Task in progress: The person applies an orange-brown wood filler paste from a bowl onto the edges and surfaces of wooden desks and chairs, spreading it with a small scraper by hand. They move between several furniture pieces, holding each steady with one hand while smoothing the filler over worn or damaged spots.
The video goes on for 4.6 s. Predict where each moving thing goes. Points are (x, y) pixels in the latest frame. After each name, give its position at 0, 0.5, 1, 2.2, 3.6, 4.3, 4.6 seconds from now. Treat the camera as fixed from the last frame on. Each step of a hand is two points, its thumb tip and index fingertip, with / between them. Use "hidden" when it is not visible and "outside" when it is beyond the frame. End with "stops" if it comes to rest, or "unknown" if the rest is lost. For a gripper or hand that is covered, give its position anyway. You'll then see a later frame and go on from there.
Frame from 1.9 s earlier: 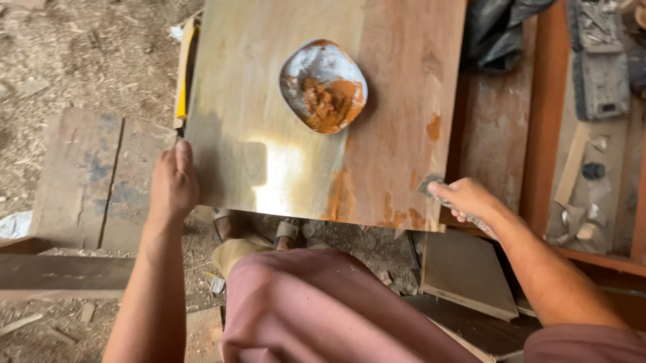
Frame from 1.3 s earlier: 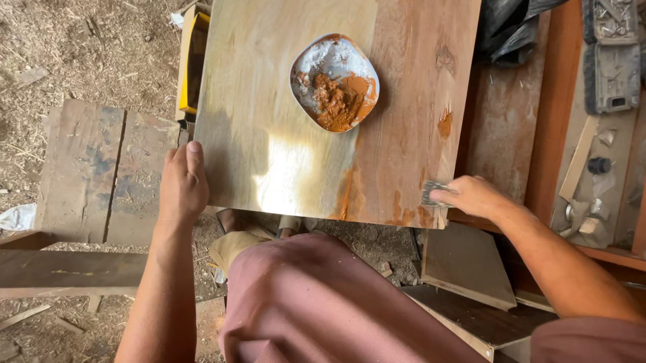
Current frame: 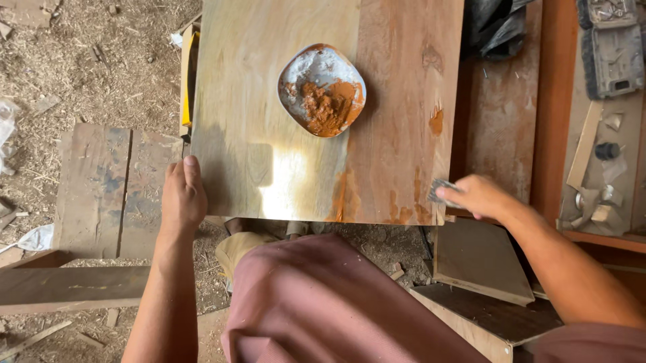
small paint-stained scraper: (462, 200) (465, 193) (459, 181) (399, 110) (379, 83) (504, 154) (477, 147)
left hand: (189, 158)/(198, 173) (188, 154)/(196, 170) (185, 156)/(194, 172) (296, 155)/(239, 107) (339, 146)/(279, 90) (337, 137)/(275, 77) (275, 129)/(222, 113)
right hand: (440, 193)/(459, 208) (442, 188)/(467, 203) (432, 170)/(455, 187) (395, 125)/(393, 101) (368, 120)/(361, 117) (473, 142)/(458, 137) (456, 141)/(442, 123)

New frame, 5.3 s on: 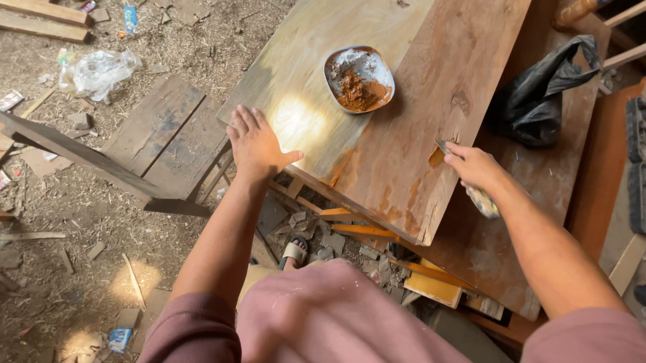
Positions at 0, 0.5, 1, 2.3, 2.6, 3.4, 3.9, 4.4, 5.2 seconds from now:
small paint-stained scraper: (467, 179) (477, 235) (477, 152) (488, 193) (467, 171) (464, 201) (480, 180) (470, 180) (490, 176)
left hand: (300, 155)/(250, 107) (306, 154)/(256, 104) (303, 146)/(247, 115) (301, 146)/(245, 116) (299, 150)/(244, 120) (290, 148)/(238, 116) stops
right hand: (447, 161)/(447, 148) (442, 214)/(435, 200) (458, 145)/(451, 119) (460, 182)/(450, 163) (449, 167)/(443, 142) (430, 191)/(424, 175) (456, 167)/(448, 148) (443, 170)/(435, 153) (457, 166)/(447, 152)

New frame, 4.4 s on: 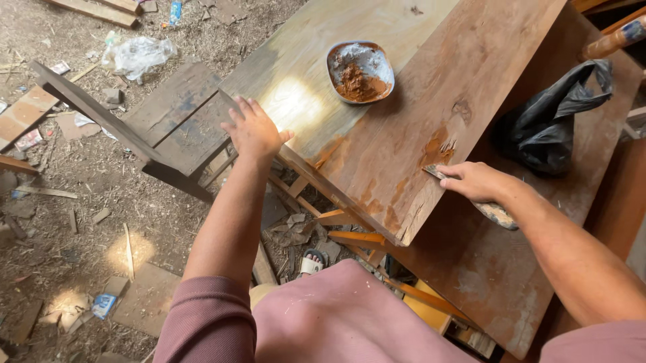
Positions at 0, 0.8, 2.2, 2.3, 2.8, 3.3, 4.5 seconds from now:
small paint-stained scraper: (470, 196) (491, 194) (466, 192) (466, 199) (470, 194) (477, 228) (454, 254)
left hand: (293, 134)/(247, 97) (297, 135)/(250, 98) (291, 136)/(245, 100) (290, 137)/(243, 100) (294, 135)/(248, 98) (294, 133)/(248, 96) (283, 122)/(223, 95)
right hand: (444, 181)/(439, 164) (458, 178)/(451, 165) (455, 189)/(453, 159) (453, 193)/(451, 164) (458, 179)/(464, 159) (450, 210)/(444, 189) (435, 245)/(431, 214)

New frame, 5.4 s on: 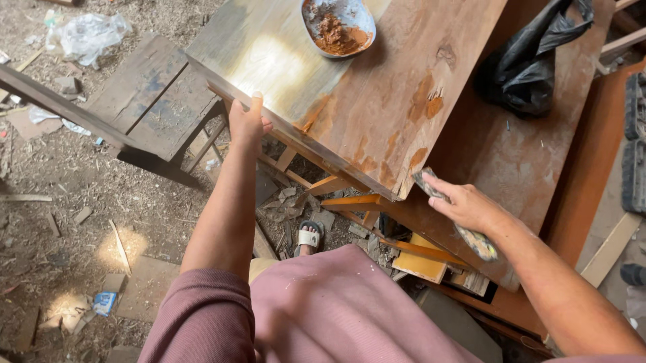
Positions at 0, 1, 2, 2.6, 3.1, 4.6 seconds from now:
small paint-stained scraper: (455, 214) (460, 228) (436, 204) (469, 211) (407, 94) (469, 175)
left hand: (258, 90)/(255, 97) (258, 89)/(256, 94) (260, 88)/(255, 93) (263, 92)/(260, 99) (260, 88)/(219, 70) (345, 79)/(321, 9)
right hand: (430, 201)/(422, 172) (425, 205)/(420, 180) (416, 190)/(419, 160) (437, 184)/(428, 167) (393, 66)/(380, 61) (461, 150)/(455, 143)

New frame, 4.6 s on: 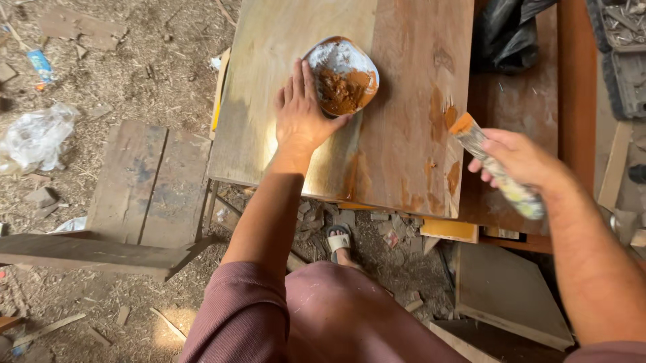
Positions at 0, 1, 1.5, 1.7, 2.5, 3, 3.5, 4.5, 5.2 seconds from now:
small paint-stained scraper: (496, 166) (495, 180) (406, 136) (389, 135) (383, 145) (447, 259) (461, 267) (404, 154) (407, 142)
white bowl of orange wood filler: (341, 76) (341, 75) (343, 75) (342, 76) (339, 73) (334, 68) (324, 66) (336, 146) (341, 149)
left hand: (349, 119)/(301, 61) (349, 119)/(300, 58) (352, 120)/(299, 59) (353, 120)/(298, 62) (347, 117)/(297, 61) (327, 87)/(298, 71) (309, 85)/(300, 92) (337, 192)/(284, 132) (353, 191)/(296, 138)
right hand: (481, 147)/(469, 137) (461, 160)/(453, 170) (392, 112)/(391, 93) (376, 122)/(379, 95) (372, 124)/(383, 105) (436, 231)/(437, 212) (456, 241)/(444, 235) (396, 165)/(380, 150) (370, 163)/(370, 164)

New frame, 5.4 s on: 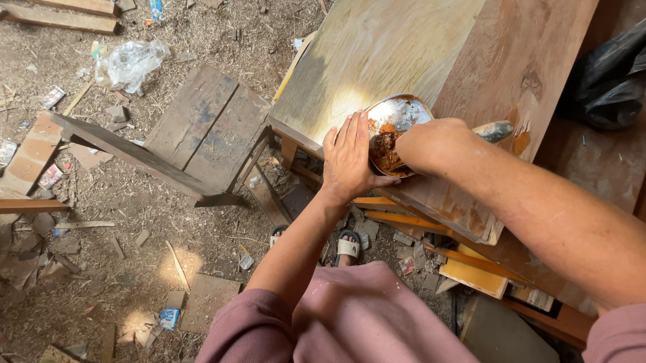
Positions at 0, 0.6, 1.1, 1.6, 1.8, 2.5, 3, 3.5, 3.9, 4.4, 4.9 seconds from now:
small paint-stained scraper: (454, 141) (449, 124) (463, 121) (560, 177) (568, 181) (519, 137) (535, 159) (490, 161) (488, 167) (537, 206) (570, 91)
white bowl of orange wood filler: (400, 135) (402, 137) (404, 136) (397, 127) (392, 129) (384, 129) stops
left hand: (397, 182)/(361, 112) (400, 183)/(362, 114) (398, 181)/(362, 114) (383, 170)/(354, 101) (375, 148)/(343, 116) (390, 183)/(390, 186) (392, 181)/(392, 185) (396, 184)/(394, 188) (396, 184)/(395, 190) (399, 184)/(397, 190) (393, 184)/(393, 190)
right hand: (418, 162)/(415, 161) (424, 158)/(418, 163) (432, 156)/(426, 159) (562, 157)/(532, 160) (576, 156)/(554, 158) (505, 141)/(500, 117) (520, 146)/(511, 127) (485, 145)/(491, 122) (481, 152)/(488, 129) (513, 192)/(502, 172) (543, 113)/(515, 100)

